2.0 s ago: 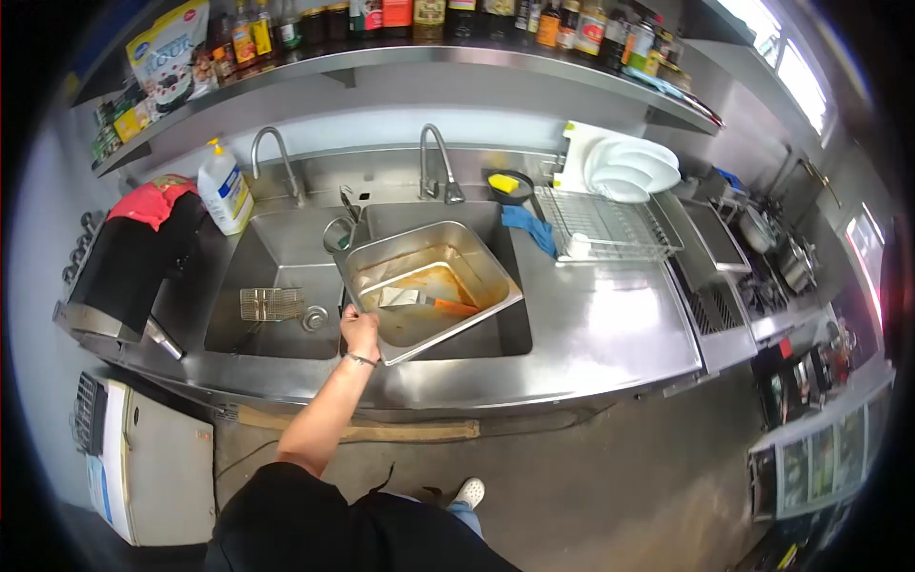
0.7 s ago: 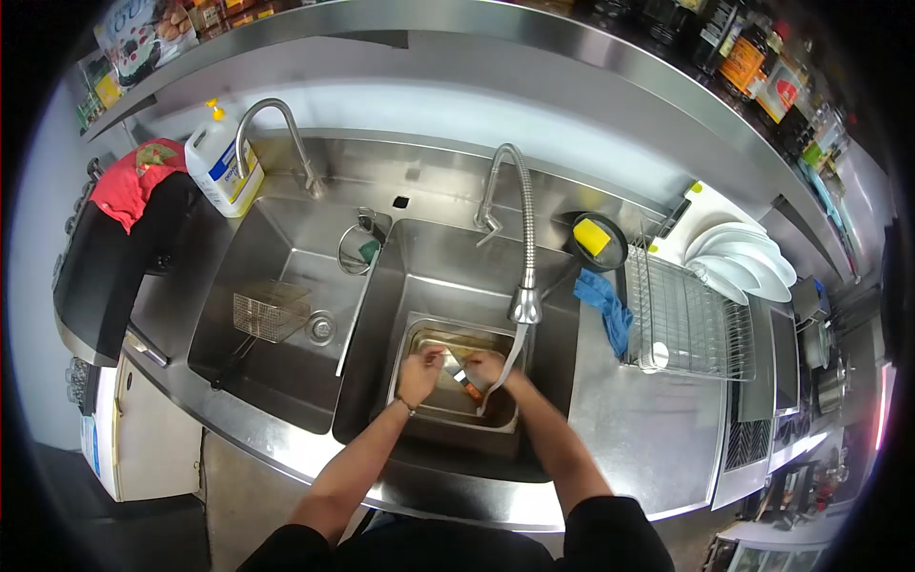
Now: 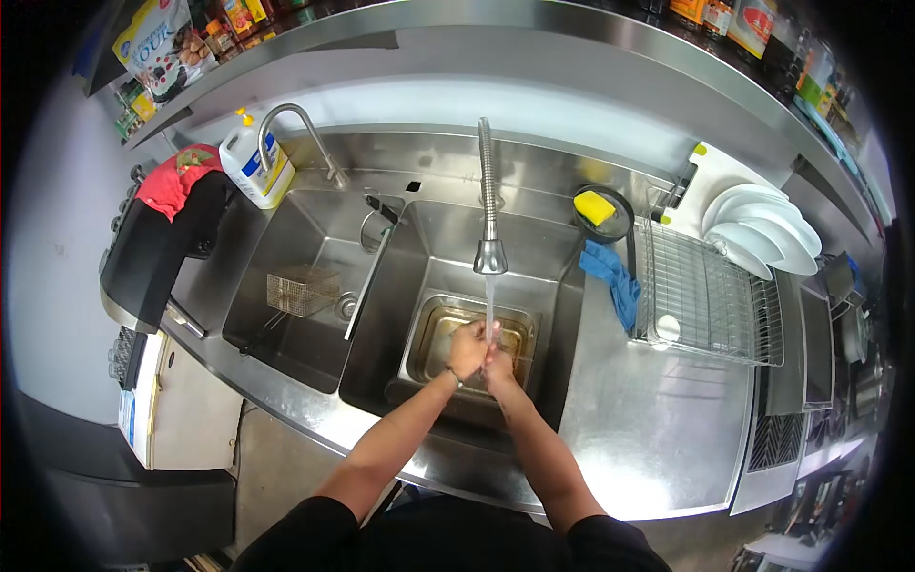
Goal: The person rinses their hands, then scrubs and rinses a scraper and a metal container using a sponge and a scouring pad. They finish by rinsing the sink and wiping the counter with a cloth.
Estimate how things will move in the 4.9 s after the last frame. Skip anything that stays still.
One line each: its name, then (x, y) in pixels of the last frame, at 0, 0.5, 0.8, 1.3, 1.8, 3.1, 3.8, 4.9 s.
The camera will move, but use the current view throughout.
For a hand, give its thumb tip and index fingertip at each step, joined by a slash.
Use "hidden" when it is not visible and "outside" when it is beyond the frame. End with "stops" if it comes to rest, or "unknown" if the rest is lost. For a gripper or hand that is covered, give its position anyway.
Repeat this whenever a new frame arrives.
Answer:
yellow sponge: (593, 207) (593, 207) (593, 207) (593, 207) (593, 207) (593, 207) (591, 205) (516, 327)
left hand: (492, 317)/(491, 333) (486, 324)/(493, 327) (481, 331)/(486, 329) (479, 263)/(491, 265) (444, 268)/(447, 261) (394, 235)/(394, 233) (402, 312)/(404, 311) (475, 346)/(477, 358)
right hand: (485, 336)/(478, 340) (491, 326)/(475, 327) (486, 331)/(476, 325) (481, 349)/(483, 352) (564, 287)/(568, 278) (490, 341)/(491, 336) (588, 207)/(592, 189) (497, 318)/(498, 317)

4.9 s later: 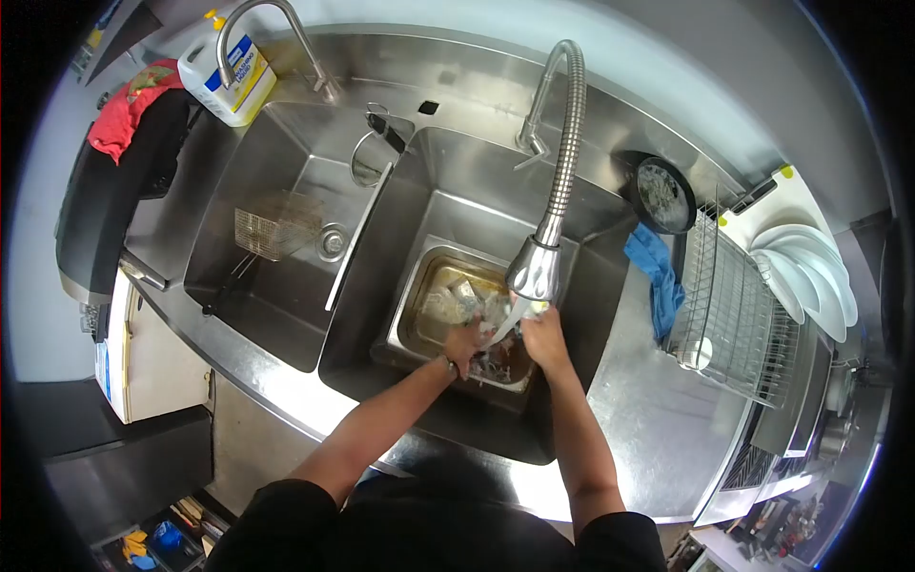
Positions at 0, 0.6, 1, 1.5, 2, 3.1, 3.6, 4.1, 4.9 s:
scraper with orange handle: (475, 315) (475, 329) (475, 337) (475, 335) (474, 333) (451, 330) (451, 327) (472, 311) (477, 281)
yellow sponge: (536, 307) (674, 180) (687, 174) (542, 296) (505, 307) (519, 288) (510, 290) (500, 300) (503, 299)
left hand: (484, 319)/(483, 332) (491, 324)/(474, 339) (494, 321)/(482, 333) (495, 316)/(490, 315) (481, 354)/(473, 343) (452, 367)/(445, 361) (447, 370)/(441, 356) (471, 356)/(465, 354) (489, 330)/(478, 324)
right hand: (521, 301)/(521, 298) (671, 180)/(687, 160) (674, 175)/(684, 163) (524, 289)/(522, 289) (501, 294)/(499, 291) (514, 280)/(513, 276) (509, 283)/(510, 284) (503, 286)/(488, 290) (503, 283)/(493, 286)

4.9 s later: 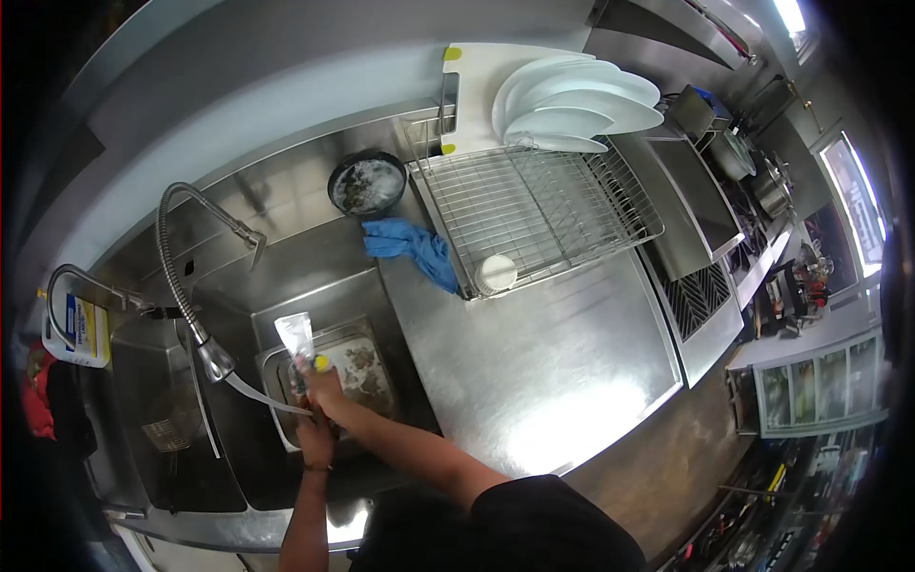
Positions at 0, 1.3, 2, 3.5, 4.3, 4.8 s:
scraper with orange handle: (302, 365) (308, 391) (307, 411) (332, 414) (318, 398) (313, 426)
yellow sponge: (322, 365) (327, 387) (355, 385) (343, 393) (327, 368) (341, 362)
left hand: (313, 399)/(311, 398) (303, 387)/(317, 390) (292, 394)/(296, 396) (273, 396)/(272, 393) (313, 398)/(319, 406) (321, 409)/(318, 415)
right hand: (297, 357)/(297, 363) (309, 381)/(317, 382) (335, 400)/(338, 405) (321, 407)/(322, 410) (304, 365)/(324, 367) (327, 354)/(334, 360)

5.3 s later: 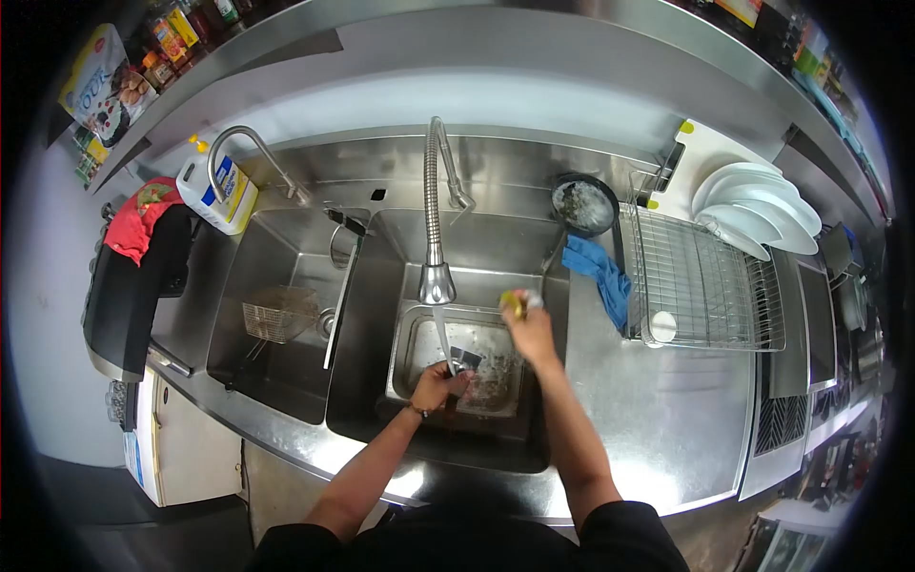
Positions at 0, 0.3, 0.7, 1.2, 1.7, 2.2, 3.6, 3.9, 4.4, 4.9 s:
scraper with orange handle: (457, 378) (449, 371) (457, 369) (462, 349) (452, 372) (451, 356) (449, 376) (454, 362) (464, 336) (473, 345)
yellow sponge: (516, 302) (573, 187) (575, 195) (580, 206) (580, 206) (585, 205) (465, 334) (484, 338) (491, 335) (496, 345)
left hand: (469, 371)/(467, 370) (459, 362)/(457, 356) (465, 357)/(465, 356) (466, 335)/(460, 335) (447, 373)/(447, 385) (454, 356)/(457, 359) (454, 377)/(457, 383) (449, 371)/(452, 379) (457, 359)/(454, 361) (448, 355)/(446, 354)
right hand: (506, 302)/(518, 290) (564, 188)/(577, 179) (563, 201)/(579, 188) (467, 368)/(473, 347) (448, 348)/(438, 352) (553, 214)/(560, 192) (465, 326)/(477, 316) (479, 324)/(470, 325) (469, 323)/(469, 331) (470, 327)/(471, 328)

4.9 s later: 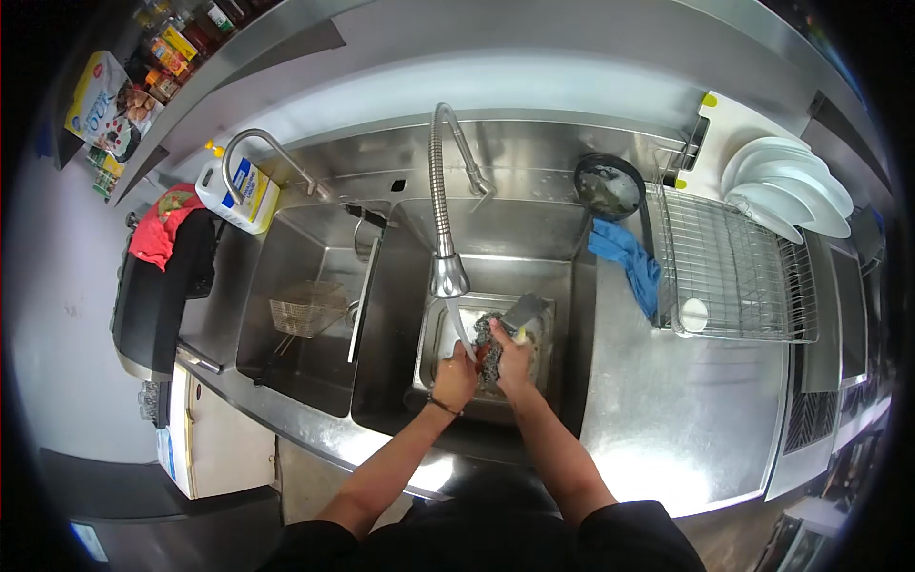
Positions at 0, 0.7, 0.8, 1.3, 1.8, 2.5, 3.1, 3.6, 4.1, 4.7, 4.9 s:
scraper with orange handle: (496, 336) (465, 341) (458, 340) (461, 361) (461, 355) (471, 325) (476, 328) (475, 322) (492, 320) (483, 345) (489, 346)
yellow sponge: (520, 336) (487, 342) (499, 333) (596, 176) (607, 149) (478, 355) (500, 370) (496, 368) (516, 312) (541, 298) (499, 300)
left hand: (471, 347)/(469, 346) (465, 311)/(468, 311) (454, 311)/(458, 309) (461, 338)/(467, 345) (463, 329)/(472, 326) (471, 299)/(484, 298) (479, 303)/(484, 303) (471, 295)/(481, 302) (484, 327)/(488, 331) (491, 345)/(488, 352) (491, 348)/(485, 351)
right hand: (494, 317)/(495, 318) (467, 344)/(484, 337) (477, 334)/(496, 330) (587, 167)/(605, 154) (601, 158)/(613, 139) (467, 349)/(472, 344) (475, 350)/(476, 358) (477, 341)/(474, 354) (531, 287)/(519, 285) (534, 273)/(532, 294) (495, 285)/(512, 288)

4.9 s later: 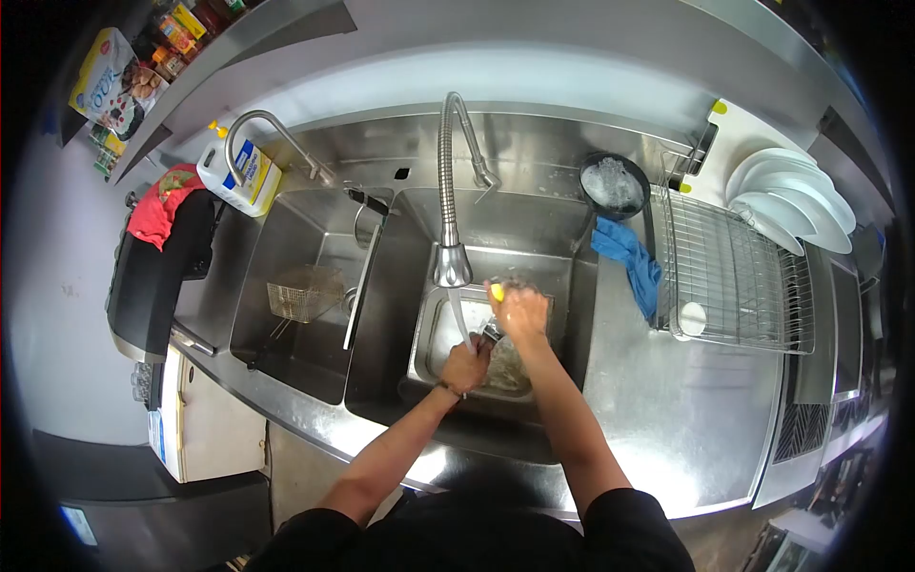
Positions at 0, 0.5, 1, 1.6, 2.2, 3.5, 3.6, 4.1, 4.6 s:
scraper with orange handle: (486, 339) (477, 347) (454, 367) (478, 363) (475, 377) (528, 365) (568, 399) (667, 413) (666, 414)
yellow sponge: (499, 293) (518, 333) (485, 369) (517, 346) (521, 363) hidden hidden (513, 413) (521, 416)
left hand: (489, 341)/(482, 343) (478, 348)/(477, 355) (464, 362)/(466, 367) (486, 354)/(487, 348) (476, 353)/(479, 353) (528, 360)/(545, 350) (573, 381)/(595, 375) (663, 438)/(667, 436) (431, 333)/(414, 320)
right hand: (496, 277)/(513, 281) (518, 298)/(511, 313) (466, 334)/(459, 337) (501, 312)/(495, 319) (514, 329)/(506, 336) (496, 414)/(506, 411) (495, 409)/(505, 403) (504, 412)/(513, 408) (517, 394)/(524, 390)

